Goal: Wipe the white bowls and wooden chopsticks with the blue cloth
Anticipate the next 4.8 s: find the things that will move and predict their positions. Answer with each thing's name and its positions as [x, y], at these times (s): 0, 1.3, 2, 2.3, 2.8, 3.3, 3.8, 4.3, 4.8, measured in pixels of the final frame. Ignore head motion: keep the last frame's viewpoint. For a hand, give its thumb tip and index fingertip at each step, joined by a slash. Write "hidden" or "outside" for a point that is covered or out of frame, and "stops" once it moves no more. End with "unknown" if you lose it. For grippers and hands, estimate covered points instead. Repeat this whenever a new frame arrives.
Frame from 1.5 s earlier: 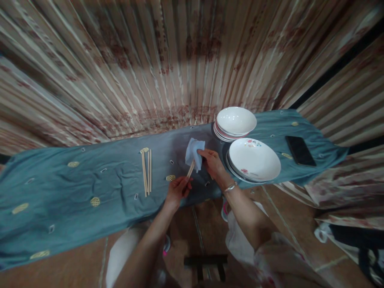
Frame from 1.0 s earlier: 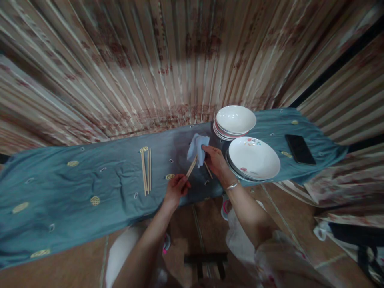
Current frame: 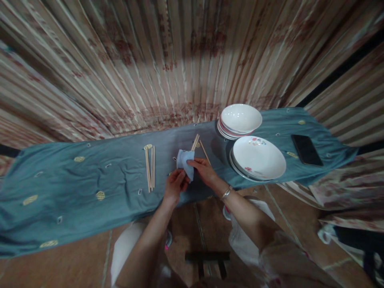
blue cloth: [185, 162] [199, 151] [189, 160] [184, 164] [187, 163] [192, 157] [191, 157] [182, 167] [182, 166]
pair of wooden chopsticks: [189, 157] [195, 164] [192, 159] [190, 157] [190, 158] [193, 160] [192, 160] [188, 158] [188, 158]
right hand: [186, 162]/[186, 164] [204, 147]/[204, 150] [192, 157]/[193, 161] [187, 162]/[187, 165] [188, 161]/[188, 166] [195, 155]/[196, 157] [194, 155]/[195, 158] [184, 166]/[185, 169] [183, 165]/[184, 168]

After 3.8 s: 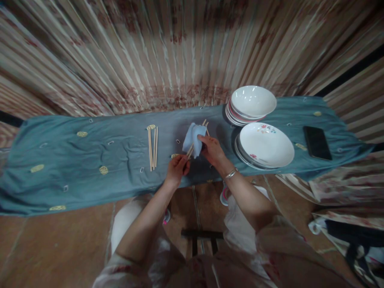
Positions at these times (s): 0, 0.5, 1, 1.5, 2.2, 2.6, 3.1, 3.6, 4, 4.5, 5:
blue cloth: [194, 138] [185, 147] [185, 147] [193, 138] [196, 134] [185, 145] [189, 141] [201, 130] [189, 141] [186, 146] [192, 161]
pair of wooden chopsticks: [195, 142] [191, 139] [191, 139] [193, 142] [191, 146] [189, 140] [191, 141] [194, 144] [192, 139] [191, 138] [190, 152]
left hand: [190, 155]/[189, 160] [185, 153]/[185, 159] [185, 152]/[184, 157] [187, 154]/[186, 159] [186, 155]/[188, 160] [185, 152]/[184, 159] [186, 153]/[186, 159] [187, 155]/[187, 161] [186, 152]/[186, 158] [185, 152]/[186, 157] [175, 149]/[178, 146]
right hand: [198, 136]/[198, 140] [186, 146]/[187, 150] [186, 146]/[186, 149] [195, 136]/[196, 138] [200, 132]/[200, 135] [187, 142]/[187, 145] [192, 138]/[192, 141] [206, 128]/[205, 131] [192, 139]/[192, 143] [187, 144]/[186, 148] [190, 155]/[190, 157]

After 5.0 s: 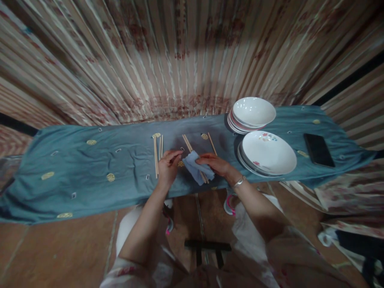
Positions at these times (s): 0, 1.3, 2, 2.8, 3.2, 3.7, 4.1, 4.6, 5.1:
blue cloth: [197, 168] [213, 153] [194, 157] [209, 146] [201, 153] [200, 151] [207, 146] [212, 141] [196, 152]
pair of wooden chopsticks: [196, 159] [182, 146] [197, 150] [206, 160] [201, 156] [202, 153] [205, 155] [206, 157] [197, 151]
left hand: [181, 157]/[184, 154] [180, 159]/[181, 158] [197, 161]/[197, 166] [207, 169]/[210, 173] [203, 165]/[201, 171] [202, 163]/[198, 164] [203, 165]/[202, 168] [203, 168]/[202, 170] [198, 163]/[196, 165]
right hand: [196, 163]/[195, 165] [217, 147]/[216, 152] [199, 156]/[195, 159] [213, 141]/[211, 145] [202, 150]/[199, 153] [202, 148]/[199, 150] [208, 143]/[206, 145] [215, 137]/[212, 141] [198, 149]/[195, 153]

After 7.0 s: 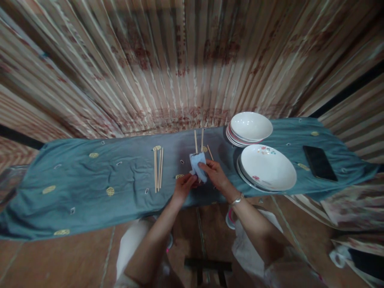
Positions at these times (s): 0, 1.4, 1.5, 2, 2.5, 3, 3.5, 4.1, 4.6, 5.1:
blue cloth: [199, 166] [206, 185] [210, 185] [215, 177] [217, 172] [217, 172] [216, 171] [213, 164] [210, 161] [209, 161]
pair of wooden chopsticks: [199, 156] [191, 177] [190, 176] [199, 168] [210, 163] [213, 163] [217, 164] hidden hidden hidden
pair of wooden chopsticks: [161, 168] [161, 168] [161, 168] [161, 168] [161, 168] [161, 168] [161, 168] [162, 169] [163, 167] [172, 167]
left hand: [198, 175]/[197, 178] [180, 172]/[184, 173] [176, 171]/[180, 170] [202, 175]/[200, 175] [211, 171]/[211, 166] [208, 172]/[212, 164] [208, 173]/[215, 171] [161, 170]/[159, 169] [163, 175]/[159, 174] [166, 178]/[166, 178]
right hand: [199, 164]/[198, 167] [201, 184]/[205, 188] [205, 182]/[207, 186] [213, 173]/[209, 176] [217, 168]/[212, 168] [217, 169]/[212, 169] [216, 168]/[212, 167] [219, 156]/[210, 156] [216, 154]/[206, 153] [215, 153]/[205, 153]

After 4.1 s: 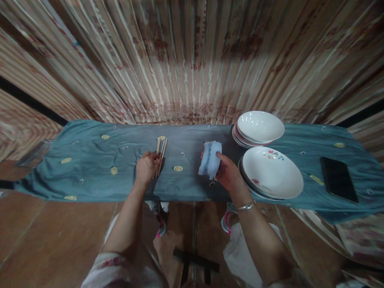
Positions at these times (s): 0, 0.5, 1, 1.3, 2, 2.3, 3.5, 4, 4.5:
blue cloth: [211, 159] [208, 156] [207, 156] [202, 152] [181, 155] [179, 158] [195, 152] [185, 159] [188, 159]
pair of wooden chopsticks: [161, 158] [163, 156] [171, 157] [170, 149] [175, 145] [179, 146] [192, 156] [188, 151] [191, 153]
left hand: [161, 158]/[160, 158] [162, 164]/[159, 163] [165, 167]/[165, 167] [165, 160]/[166, 162] [177, 157]/[179, 158] [181, 161]/[182, 160] [187, 165]/[187, 170] [184, 162]/[183, 166] [185, 163]/[183, 170]
right hand: [217, 152]/[209, 151] [214, 149]/[205, 148] [215, 148]/[205, 147] [211, 147]/[201, 145] [184, 154]/[177, 154] [181, 156]/[174, 155] [197, 148]/[196, 153] [185, 156]/[186, 164] [187, 155]/[187, 159]

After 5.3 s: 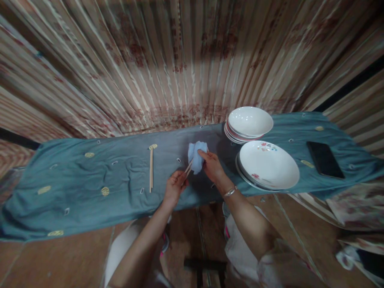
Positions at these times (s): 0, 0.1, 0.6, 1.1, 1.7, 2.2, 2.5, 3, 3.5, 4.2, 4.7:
blue cloth: [197, 156] [194, 158] [184, 168] [189, 164] [200, 155] [190, 162] [185, 168] [194, 160] [197, 157] [185, 166] [191, 164]
left hand: [188, 172]/[186, 178] [187, 171]/[185, 177] [183, 169]/[182, 175] [185, 172]/[185, 181] [190, 176]/[188, 181] [185, 172]/[184, 180] [183, 170]/[183, 177] [188, 174]/[187, 181] [188, 174]/[188, 182] [184, 170]/[184, 176] [176, 167]/[178, 167]
right hand: [198, 150]/[196, 154] [195, 152]/[194, 156] [182, 167]/[183, 170] [188, 160]/[188, 163] [200, 149]/[200, 151] [190, 157]/[189, 161] [183, 165]/[184, 169] [194, 154]/[193, 155] [198, 151]/[198, 154] [185, 163]/[184, 168] [190, 159]/[190, 162]

